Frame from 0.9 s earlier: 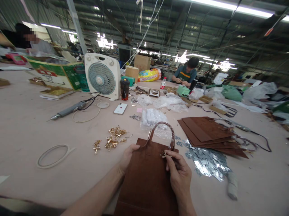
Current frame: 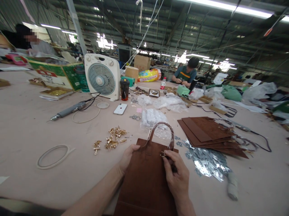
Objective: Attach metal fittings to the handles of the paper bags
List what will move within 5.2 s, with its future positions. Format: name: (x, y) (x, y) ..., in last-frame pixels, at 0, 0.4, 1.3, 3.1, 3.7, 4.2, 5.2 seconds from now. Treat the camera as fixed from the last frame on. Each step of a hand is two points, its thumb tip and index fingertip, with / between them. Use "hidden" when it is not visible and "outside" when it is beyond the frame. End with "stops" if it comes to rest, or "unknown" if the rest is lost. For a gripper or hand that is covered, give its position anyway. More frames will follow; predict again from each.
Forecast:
brown bag panel with handle: (148, 179) (147, 178) (145, 180) (147, 180) (152, 177) (156, 186) (153, 184)
gold clasp fitting: (163, 154) (160, 154) (157, 155) (155, 158) (152, 156) (154, 152) (152, 151)
small gold metal fitting: hidden hidden hidden hidden (117, 142) (119, 135) (146, 154)
left hand: (141, 147)/(155, 150) (140, 147)/(154, 150) (142, 148)/(155, 150) (140, 148)/(149, 153) (134, 141)/(144, 146) (133, 140)/(141, 141) (135, 144)/(136, 145)
right hand: (166, 159)/(165, 154) (164, 160)/(162, 155) (161, 160)/(158, 154) (162, 164)/(165, 153) (118, 146)/(116, 141) (120, 139)/(121, 137) (149, 155)/(151, 151)

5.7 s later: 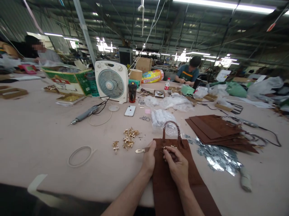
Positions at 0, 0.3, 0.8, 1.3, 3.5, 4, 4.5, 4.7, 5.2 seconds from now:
brown bag panel with handle: (175, 176) (174, 174) (174, 174) (171, 165) hidden (184, 179) (171, 183) stops
gold clasp fitting: (173, 147) (173, 147) hidden hidden hidden (176, 150) (169, 156) stops
small gold metal fitting: (164, 149) (163, 148) (162, 146) (159, 148) hidden hidden (155, 154) stops
small gold metal fitting: hidden hidden hidden hidden (127, 141) (154, 131) (196, 147) (191, 148) (178, 153)
left hand: (155, 141)/(160, 143) (156, 142)/(161, 143) (155, 143)/(158, 150) (153, 144)/(158, 149) unknown
right hand: (165, 152)/(165, 148) (164, 151)/(164, 146) (163, 150)/(163, 146) (158, 152)/(161, 146) (119, 135)/(123, 137) (153, 133)/(155, 129) (196, 150)/(198, 148) (191, 151)/(192, 149) (181, 159)/(180, 154)

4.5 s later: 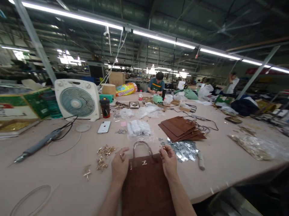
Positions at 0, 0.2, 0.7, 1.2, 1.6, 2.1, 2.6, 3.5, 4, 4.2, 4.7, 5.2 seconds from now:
brown bag panel with handle: (146, 186) (146, 186) (146, 186) (146, 186) (146, 186) (146, 186) (146, 186) (146, 186) (146, 186) (149, 194) (150, 194) (150, 190)
small gold metal fitting: (163, 148) (159, 149) (149, 157) (150, 157) (150, 156) (151, 157) (148, 160) (161, 160) (159, 160) (157, 161) (159, 159) (160, 157)
left hand: (126, 156)/(128, 149) (132, 151)/(136, 149) (149, 161)/(150, 156) (149, 161)/(148, 155) (148, 159)/(147, 153) (149, 162)/(150, 154) (146, 157)/(149, 157) (124, 150)/(126, 145) (155, 159)/(155, 159) (155, 157)/(156, 158) (168, 146)/(168, 147) (157, 167)/(151, 158)
right hand: (162, 150)/(164, 148) (159, 152)/(161, 150) (152, 162)/(150, 158) (152, 161)/(150, 155) (152, 155)/(150, 158) (152, 156)/(150, 155) (151, 158)/(149, 158) (162, 159)/(161, 159) (161, 161)/(160, 161) (158, 163)/(157, 163) (158, 164)/(156, 160) (160, 157)/(160, 158)

